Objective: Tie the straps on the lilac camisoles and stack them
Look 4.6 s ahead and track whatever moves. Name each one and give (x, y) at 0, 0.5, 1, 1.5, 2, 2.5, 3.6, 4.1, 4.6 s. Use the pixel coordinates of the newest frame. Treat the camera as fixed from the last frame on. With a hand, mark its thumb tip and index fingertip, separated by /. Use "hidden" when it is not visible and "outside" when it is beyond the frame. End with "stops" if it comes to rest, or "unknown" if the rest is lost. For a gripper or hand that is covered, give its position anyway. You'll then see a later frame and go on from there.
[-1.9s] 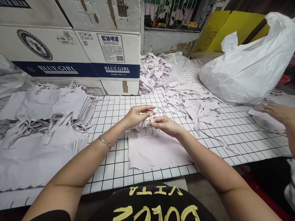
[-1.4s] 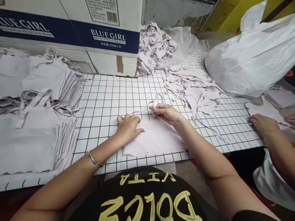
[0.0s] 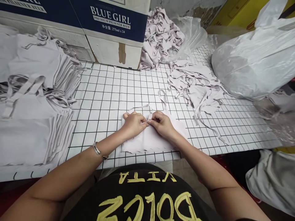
lilac camisole: (151, 136) (151, 136) (152, 133) (140, 136) (147, 136) (164, 143) (150, 135) (149, 136) (147, 137)
left hand: (150, 123)/(145, 127) (143, 134)/(138, 125) (143, 170)/(153, 150) (161, 102)/(162, 107) (159, 78)/(154, 77) (187, 107)/(186, 108) (169, 127)/(166, 127) (171, 126)/(165, 129) (173, 125)/(164, 129)
right hand: (149, 120)/(154, 122) (141, 103)/(143, 99) (126, 87)/(136, 97) (154, 144)/(152, 125) (157, 140)/(154, 122) (183, 108)/(176, 110) (177, 116)/(178, 117) (169, 121)/(172, 123) (168, 123)/(171, 126)

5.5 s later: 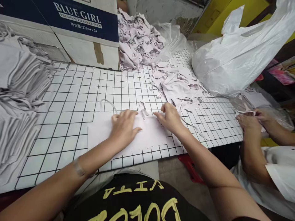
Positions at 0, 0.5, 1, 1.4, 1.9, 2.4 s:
lilac camisole: (134, 135) (129, 140) hidden outside outside outside
left hand: (138, 126)/(136, 116) (95, 144)/(81, 149) unknown
right hand: (156, 114)/(162, 114) (165, 133)/(168, 130) outside outside outside/(29, 131) outside/(18, 125)

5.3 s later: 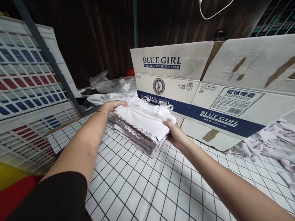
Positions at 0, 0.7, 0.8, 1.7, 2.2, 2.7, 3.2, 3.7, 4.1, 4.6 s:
stack of lilac camisoles: (142, 123) (141, 121) (142, 119) (143, 119) (136, 114) stops
right hand: (163, 123)/(164, 122) (150, 119)/(152, 110) (152, 117)/(153, 109) (167, 117)/(169, 105) outside outside unknown

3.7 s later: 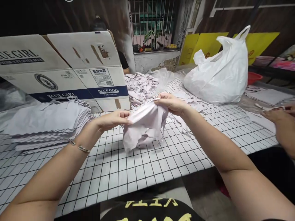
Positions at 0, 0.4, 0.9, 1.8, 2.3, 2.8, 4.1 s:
lilac camisole: (145, 125) (140, 128) (140, 136) (159, 115) (143, 126) (140, 137) (143, 143)
left hand: (133, 123)/(136, 121) (125, 119)/(124, 120) (129, 146)/(127, 145) (160, 108)/(156, 106) (140, 99)/(138, 102) (130, 139)/(131, 138) (107, 128)/(124, 137)
right hand: (155, 103)/(161, 102) (159, 112)/(161, 110) (148, 140)/(150, 138) (154, 97)/(155, 91) (149, 109)/(150, 103) (144, 131)/(146, 132) (168, 110)/(158, 122)

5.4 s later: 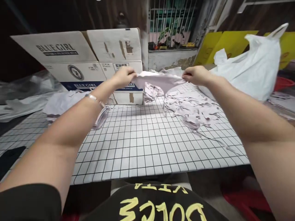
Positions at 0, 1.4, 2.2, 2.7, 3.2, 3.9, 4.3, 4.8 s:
lilac camisole: (159, 81) (155, 148) (156, 150) (154, 152) stops
left hand: (136, 77)/(136, 79) (140, 103)/(141, 99) (150, 139)/(148, 137) (147, 144)/(145, 146) (147, 146)/(141, 148) stops
right hand: (183, 76)/(186, 80) (163, 153)/(158, 147) (154, 126)/(154, 127) (147, 134)/(150, 134) (141, 142)/(145, 143) stops

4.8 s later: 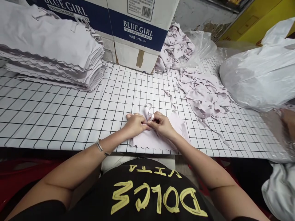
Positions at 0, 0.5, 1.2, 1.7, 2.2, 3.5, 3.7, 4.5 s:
lilac camisole: (157, 134) (156, 135) (156, 135) (153, 134) (150, 132) (165, 138) (159, 133) (157, 131)
left hand: (151, 127)/(144, 128) (151, 127)/(145, 128) (151, 127)/(145, 128) (138, 155)/(142, 134) (72, 51)/(56, 31) (183, 115)/(191, 120) (191, 120)/(196, 119) (179, 113)/(181, 109)
right hand: (148, 122)/(151, 124) (148, 123)/(151, 124) (150, 124)/(155, 125) (152, 102)/(155, 97) (160, 129)/(162, 118) (216, 126)/(210, 125) (202, 129)/(190, 126) (190, 153)/(197, 161)

